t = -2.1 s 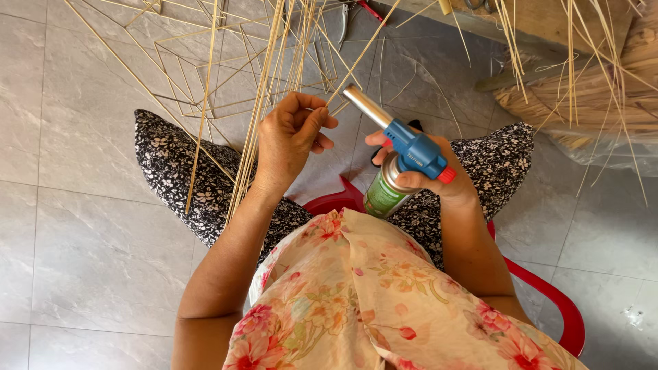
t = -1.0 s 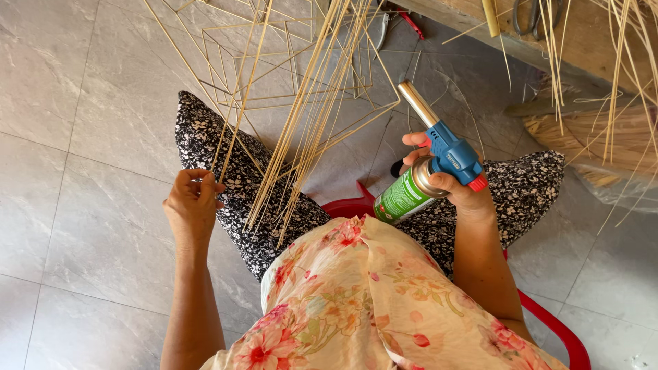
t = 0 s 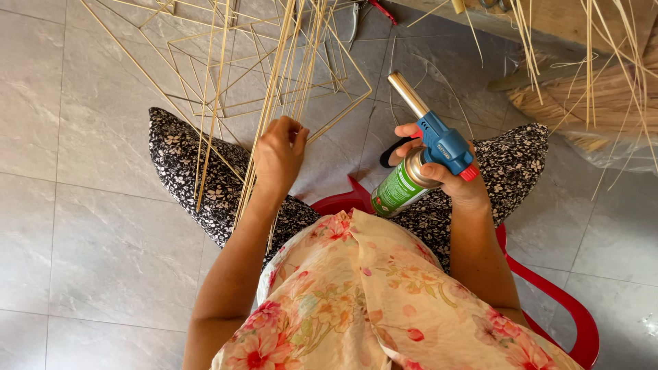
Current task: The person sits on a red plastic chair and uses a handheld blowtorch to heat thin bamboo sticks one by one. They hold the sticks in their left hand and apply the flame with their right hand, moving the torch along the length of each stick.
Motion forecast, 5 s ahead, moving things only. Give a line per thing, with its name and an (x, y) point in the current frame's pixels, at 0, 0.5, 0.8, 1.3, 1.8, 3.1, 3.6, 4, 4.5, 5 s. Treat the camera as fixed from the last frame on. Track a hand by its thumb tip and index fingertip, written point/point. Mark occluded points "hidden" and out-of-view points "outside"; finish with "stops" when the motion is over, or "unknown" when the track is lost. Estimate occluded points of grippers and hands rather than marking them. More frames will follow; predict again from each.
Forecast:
blue blowtorch with green gas canister: (430, 160) (429, 158) (420, 155) (393, 152) (376, 164) (481, 148) (456, 158) (437, 170) (432, 170) (468, 143)
thin bamboo stick: hidden (274, 95) (277, 94) (353, 119) (379, 93) (375, 95) (372, 93) stops
left hand: (307, 128)/(296, 130) (264, 169)/(264, 165) (255, 206)/(258, 200) (288, 250)/(291, 248) (323, 182)/(328, 169) (289, 178)/(298, 170) (285, 175)/(294, 166) stops
right hand: (423, 170)/(413, 131) (423, 168)/(411, 129) (415, 169)/(403, 122) (389, 168)/(368, 118) (368, 182)/(352, 130) (481, 153)/(474, 102) (451, 172)/(438, 126) (428, 186)/(412, 144) (422, 190)/(404, 146) (468, 151)/(457, 103)

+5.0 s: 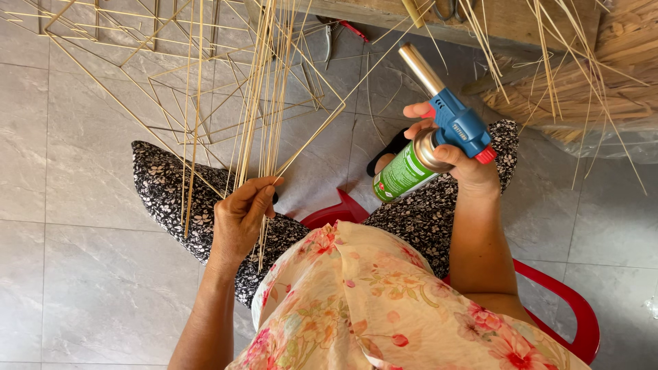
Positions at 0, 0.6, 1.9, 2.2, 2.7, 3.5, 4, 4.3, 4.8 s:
blue blowtorch with green gas canister: (439, 144) (390, 182) (407, 163) (371, 171) (398, 137) (401, 170) (409, 161) (403, 167) (421, 145)
thin bamboo stick: (343, 103) (334, 95) (344, 93) (376, 96) (352, 114) (332, 92) stops
left hand: (272, 189)/(278, 180) (281, 163)/(288, 156) (305, 150)/(309, 146) (335, 154)/(336, 156) (292, 180)/(297, 174) (285, 162)/(291, 157) (285, 164)/(291, 159) stops
right hand: (439, 152)/(424, 107) (388, 201)/(367, 160) (405, 175)/(388, 134) (370, 189)/(348, 147) (393, 146)/(376, 99) (395, 187)/(373, 148) (405, 175)/(386, 136) (399, 183)/(379, 144) (417, 155)/(401, 113)

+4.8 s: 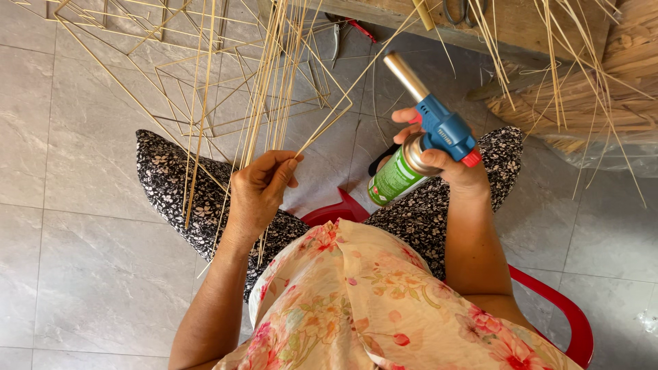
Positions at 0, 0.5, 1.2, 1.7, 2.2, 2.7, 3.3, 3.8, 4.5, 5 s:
blue blowtorch with green gas canister: (429, 149) (396, 175) (405, 139) (421, 162) (411, 169) (410, 164) (425, 149) (377, 166) (404, 157) (404, 167)
thin bamboo stick: (347, 91) (341, 87) (374, 114) (350, 87) (351, 86) (350, 87) (349, 86) (379, 93) (344, 86) (349, 87)
left hand: (294, 162)/(299, 157) (302, 147)/(308, 143) (314, 166)/(318, 160) (296, 151)/(299, 144) (296, 147)/(298, 141) (297, 148)/(298, 142) (297, 149)/(302, 141) (329, 156)/(333, 148) (304, 149)/(309, 144) (305, 148)/(310, 145)
right hand: (425, 158)/(411, 115) (394, 188)/(373, 151) (400, 147)/(388, 106) (418, 177)/(402, 134) (406, 181)/(389, 141) (408, 176)/(390, 136) (424, 155)/(411, 111) (371, 181)/(354, 134) (396, 170)/(381, 127) (400, 180)/(383, 143)

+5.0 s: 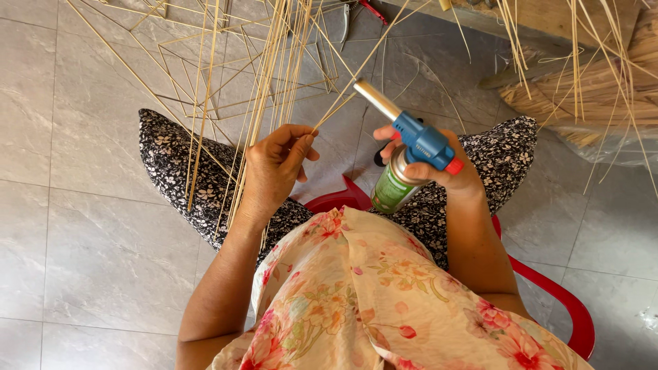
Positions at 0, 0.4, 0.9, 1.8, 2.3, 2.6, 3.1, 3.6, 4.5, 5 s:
blue blowtorch with green gas canister: (411, 160) (419, 150) (414, 146) (405, 143) (399, 164) (411, 144) (415, 136) (383, 134) (386, 173) (394, 156)
thin bamboo stick: (358, 74) (355, 74) (365, 82) (345, 68) (352, 72) (351, 72) (353, 69) (379, 70) (319, 73) (326, 72)
left hand: (310, 137)/(314, 134) (309, 139)/(314, 135) (321, 141)/(327, 134) (308, 129)/(314, 124) (310, 131)/(315, 128) (308, 132)/(312, 130) (310, 137)/(315, 133) (325, 146)/(333, 131) (296, 131)/(295, 126) (299, 134)/(297, 131)
right hand: (407, 173)/(390, 134) (413, 159)/(398, 121) (409, 154)/(397, 108) (398, 154)/(383, 109) (394, 179)/(376, 138) (405, 153)/(391, 114) (407, 136)/(397, 95) (375, 145)/(360, 101) (380, 190)/(359, 149) (387, 169)/(369, 127)

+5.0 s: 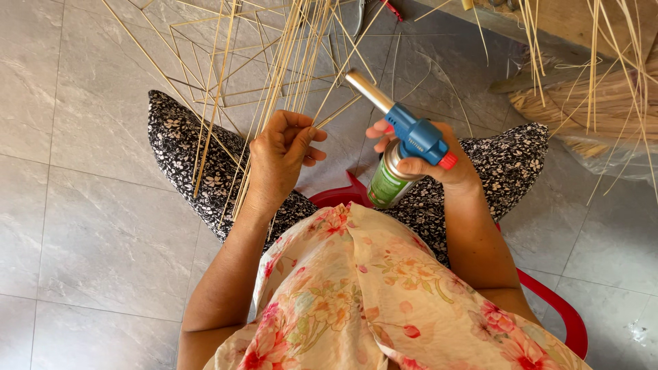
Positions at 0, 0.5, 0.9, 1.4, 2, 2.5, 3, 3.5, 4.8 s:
blue blowtorch with green gas canister: (407, 156) (426, 137) (427, 140) (422, 141) (430, 147) (434, 152) (437, 153) (451, 150) (486, 129)
thin bamboo stick: (343, 67) (283, 61) (153, 51) (148, 154) hidden hidden hidden hidden hidden
thin bamboo stick: hidden hidden hidden hidden hidden (280, 53) (266, 36) (335, 69) (374, 84)
left hand: (311, 128)/(309, 124) (285, 128)/(284, 124) (161, 133)/(159, 130) (153, 211)/(153, 210) (150, 180)/(140, 176) (274, 75)/(264, 72) (255, 75)/(259, 75) (269, 136)/(276, 130) (273, 164)/(277, 155)
right hand: (399, 169)/(383, 126) (421, 140)/(413, 106) (420, 144)/(410, 106) (414, 147)/(405, 113) (424, 152)/(418, 112) (428, 157)/(422, 119) (429, 156)/(422, 119) (446, 155)/(439, 113) (483, 131)/(477, 89)

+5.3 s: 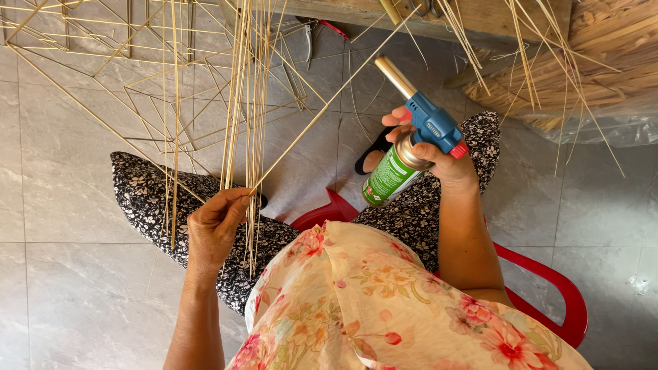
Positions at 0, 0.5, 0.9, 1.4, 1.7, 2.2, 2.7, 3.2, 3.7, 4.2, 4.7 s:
blue blowtorch with green gas canister: (419, 144) (407, 157) (394, 166) (383, 177) (378, 177) (377, 179) (382, 173) (412, 146) (357, 163) (390, 147) (373, 177)
thin bamboo stick: (327, 105) (326, 103) (327, 105) (325, 105) (323, 104) (323, 100) (327, 101) (321, 97) (358, 95) (299, 102) (311, 94)
left hand: (247, 199)/(250, 190) (248, 196)/(250, 187) (252, 195)/(253, 185) (255, 188)/(257, 180) (255, 185)/(258, 177) (263, 172)/(266, 165) (267, 171)/(269, 166) (264, 175)/(267, 168) (311, 163)/(316, 156) (264, 173)/(269, 167) (269, 166)/(274, 160)
right hand: (416, 151)/(402, 113) (400, 167)/(384, 129) (387, 178)/(371, 142) (379, 192)/(360, 155) (378, 194)/(356, 157) (375, 198)/(352, 161) (379, 189)/(358, 151) (410, 154)/(394, 115) (354, 178)/(332, 136) (385, 159)/(368, 114) (371, 195)/(348, 159)

